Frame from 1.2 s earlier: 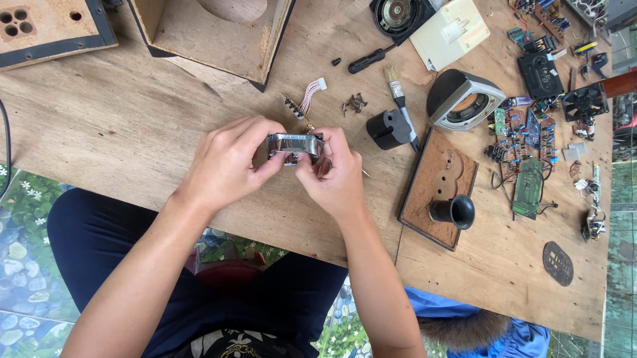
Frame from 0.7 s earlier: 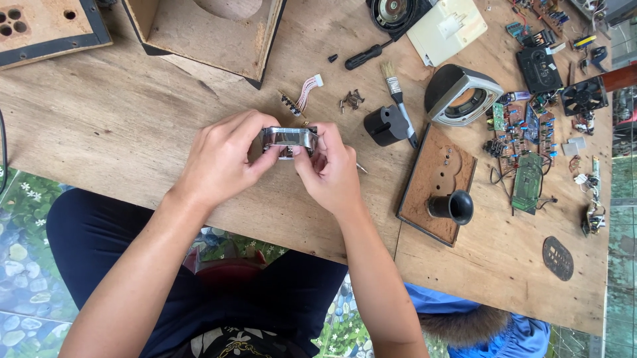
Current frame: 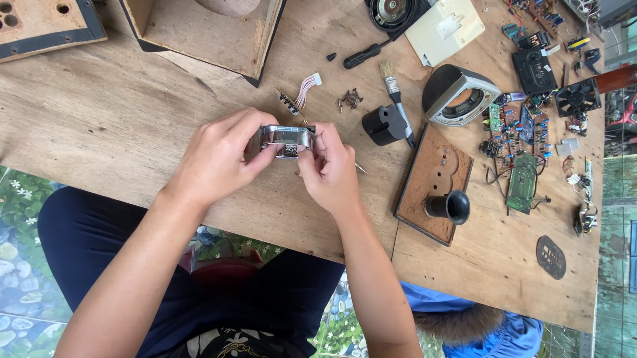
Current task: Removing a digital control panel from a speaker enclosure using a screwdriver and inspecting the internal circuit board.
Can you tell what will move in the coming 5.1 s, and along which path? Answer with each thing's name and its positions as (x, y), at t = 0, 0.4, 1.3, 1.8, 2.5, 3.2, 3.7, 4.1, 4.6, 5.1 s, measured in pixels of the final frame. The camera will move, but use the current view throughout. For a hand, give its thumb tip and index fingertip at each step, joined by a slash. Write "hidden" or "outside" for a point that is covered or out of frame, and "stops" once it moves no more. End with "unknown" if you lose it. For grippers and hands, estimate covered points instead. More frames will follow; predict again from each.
digital control panel with chrome oval rim: (286, 138) (282, 132) (272, 137) (279, 135) (292, 135) (271, 129) (271, 143) (270, 145) (281, 135) (281, 158)
left hand: (272, 146)/(276, 130) (270, 139)/(274, 123) (277, 136)/(269, 125) (275, 142)/(274, 119) (286, 168)/(289, 116) (264, 136)/(269, 113) (239, 115)/(265, 123) (243, 113)/(262, 142) (278, 145)/(278, 111) (273, 180)/(282, 144)
right hand: (304, 149)/(299, 135) (291, 155)/(295, 128) (287, 156)/(291, 137) (297, 149)/(300, 133) (316, 135)/(311, 117) (300, 145)/(309, 100) (301, 143)/(298, 143) (300, 143)/(299, 145) (325, 132)/(312, 129) (320, 133)/(309, 130)

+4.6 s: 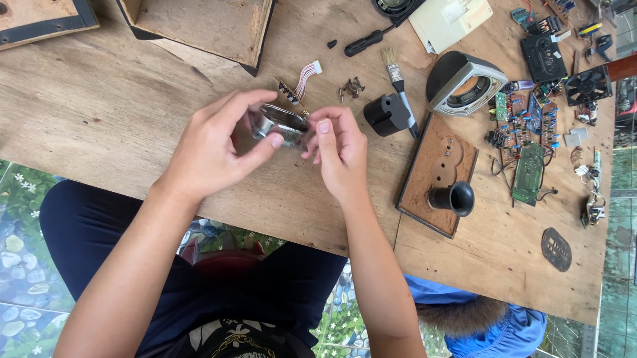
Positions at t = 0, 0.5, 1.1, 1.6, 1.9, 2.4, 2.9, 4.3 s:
digital control panel with chrome oval rim: (280, 124) (281, 148) (284, 147) (284, 147) (284, 147) (284, 147) (284, 147) (276, 146)
left hand: (277, 135)/(277, 99) (273, 171)/(281, 135) (275, 133)/(271, 83) (376, 285)/(384, 175) (437, 252)/(438, 144) (439, 329)/(469, 266) outside/(383, 357) (224, 97)/(190, 37)
right hand: (325, 121)/(312, 118) (321, 123)/(309, 119) (386, 121)/(371, 120) (386, 122)/(372, 123) (381, 120)/(365, 121) (368, 113)/(357, 115) (350, 113)/(342, 116) (253, 155)/(263, 124)

